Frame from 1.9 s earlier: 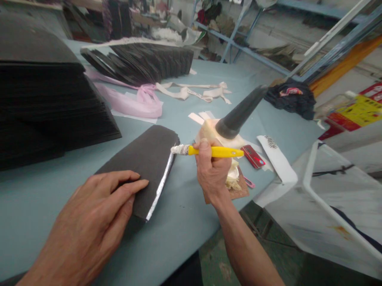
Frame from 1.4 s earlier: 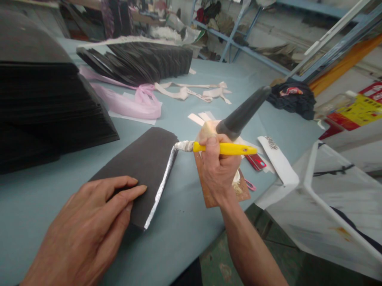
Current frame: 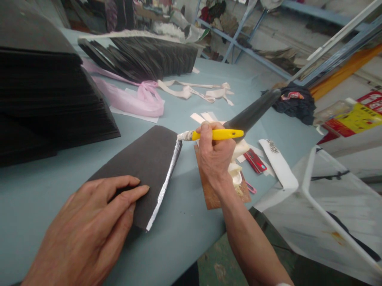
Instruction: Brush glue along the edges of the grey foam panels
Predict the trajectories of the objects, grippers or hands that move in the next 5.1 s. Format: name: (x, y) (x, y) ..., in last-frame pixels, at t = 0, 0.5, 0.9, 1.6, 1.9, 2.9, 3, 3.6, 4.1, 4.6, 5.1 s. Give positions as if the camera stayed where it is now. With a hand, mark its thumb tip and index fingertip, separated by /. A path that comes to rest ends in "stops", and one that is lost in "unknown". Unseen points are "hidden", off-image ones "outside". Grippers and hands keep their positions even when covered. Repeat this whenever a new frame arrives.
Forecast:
yellow-handled glue brush: (210, 135) (216, 134) (199, 150) (73, 181) (98, 174) (115, 185) (118, 185) (125, 185) (120, 187) (92, 211) (132, 176)
left hand: (125, 206)/(148, 191) (125, 204)/(148, 191) (151, 211)/(150, 191) (158, 214)/(158, 198) (152, 211)/(152, 195) (151, 211)/(150, 195) (150, 211)/(150, 198) (147, 210)/(150, 195) (148, 213)/(152, 198) (141, 217)/(155, 194) (149, 214)/(150, 190)
right hand: (202, 124)/(196, 135) (207, 122)/(196, 132) (191, 129)/(184, 148) (21, 160)/(82, 179) (61, 154)/(101, 172) (100, 188)/(113, 187) (104, 187)/(113, 190) (111, 184)/(110, 189) (107, 188)/(105, 195) (76, 218)/(77, 233) (117, 178)/(115, 176)

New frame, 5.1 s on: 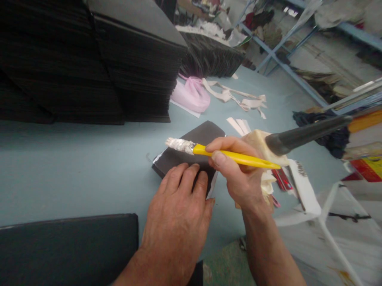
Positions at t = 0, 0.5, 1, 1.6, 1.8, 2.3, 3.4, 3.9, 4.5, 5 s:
yellow-handled glue brush: (221, 155) (219, 153) (219, 150) (226, 142) (221, 146) (224, 140) (235, 127) (233, 131) (241, 119) (244, 118)
left hand: (205, 192)/(206, 172) (205, 191)/(206, 172) (206, 192)/(205, 170) (205, 195)/(204, 172) (204, 196)/(204, 172) (204, 196)/(204, 172) (202, 199)/(203, 174) (201, 199)/(203, 174) (203, 198)/(203, 172) (205, 200)/(203, 173)
right hand: (207, 154)/(202, 152) (206, 152)/(202, 154) (206, 149)/(201, 150) (212, 140)/(208, 140) (208, 145)/(203, 144) (213, 139)/(206, 140) (224, 126)/(219, 126) (221, 130)/(215, 131) (230, 118)/(224, 120) (235, 117)/(229, 118)

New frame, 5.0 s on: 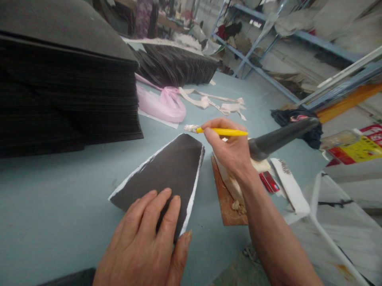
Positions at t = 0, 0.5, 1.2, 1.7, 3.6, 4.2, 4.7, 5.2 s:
yellow-handled glue brush: (215, 131) (210, 142) (210, 144) (217, 134) hidden outside outside outside
grey foam panel: (164, 180) (164, 180) (164, 180) (164, 180) (164, 180) (164, 180) (177, 173) (180, 171)
left hand: (183, 234)/(179, 200) (182, 232)/(178, 199) (180, 232)/(178, 200) (181, 231)/(179, 199) (172, 225)/(180, 201) (157, 235)/(171, 203) (165, 235)/(173, 197) (176, 230)/(169, 196)
right hand: (206, 131)/(201, 132) (199, 142)/(195, 144) (199, 145)/(193, 146) (207, 134)/(201, 135) unknown

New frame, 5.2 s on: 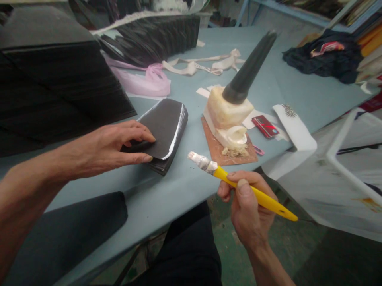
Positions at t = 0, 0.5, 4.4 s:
yellow-handled glue brush: (241, 186) (246, 196) outside
grey foam panel: (159, 127) (157, 127) outside
left hand: (152, 156)/(154, 145) (146, 157)/(154, 146) outside
right hand: (237, 181)/(225, 182) (246, 192)/(228, 190) (131, 282)/outside

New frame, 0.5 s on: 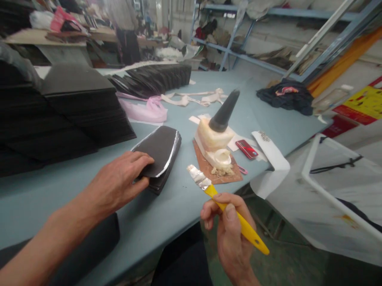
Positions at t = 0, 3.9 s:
yellow-handled glue brush: (227, 209) outside
grey foam panel: (156, 149) outside
left hand: (146, 176)/(153, 167) outside
right hand: (227, 205)/(213, 204) outside

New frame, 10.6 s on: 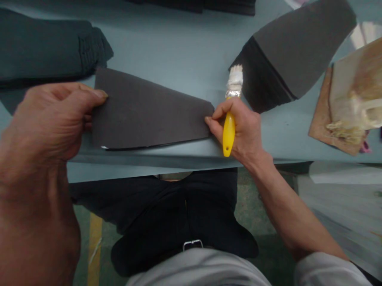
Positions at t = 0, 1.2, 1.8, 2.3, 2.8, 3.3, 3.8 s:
grey foam panel: (149, 113) (150, 114) (151, 114) (151, 115) (153, 116) (154, 117) (157, 116)
left hand: (99, 94)/(101, 105) (108, 98)/(101, 112) (108, 101)/(102, 115) (106, 101)/(105, 116) (110, 105)/(108, 117) (110, 109)/(107, 118) (113, 109)/(106, 117)

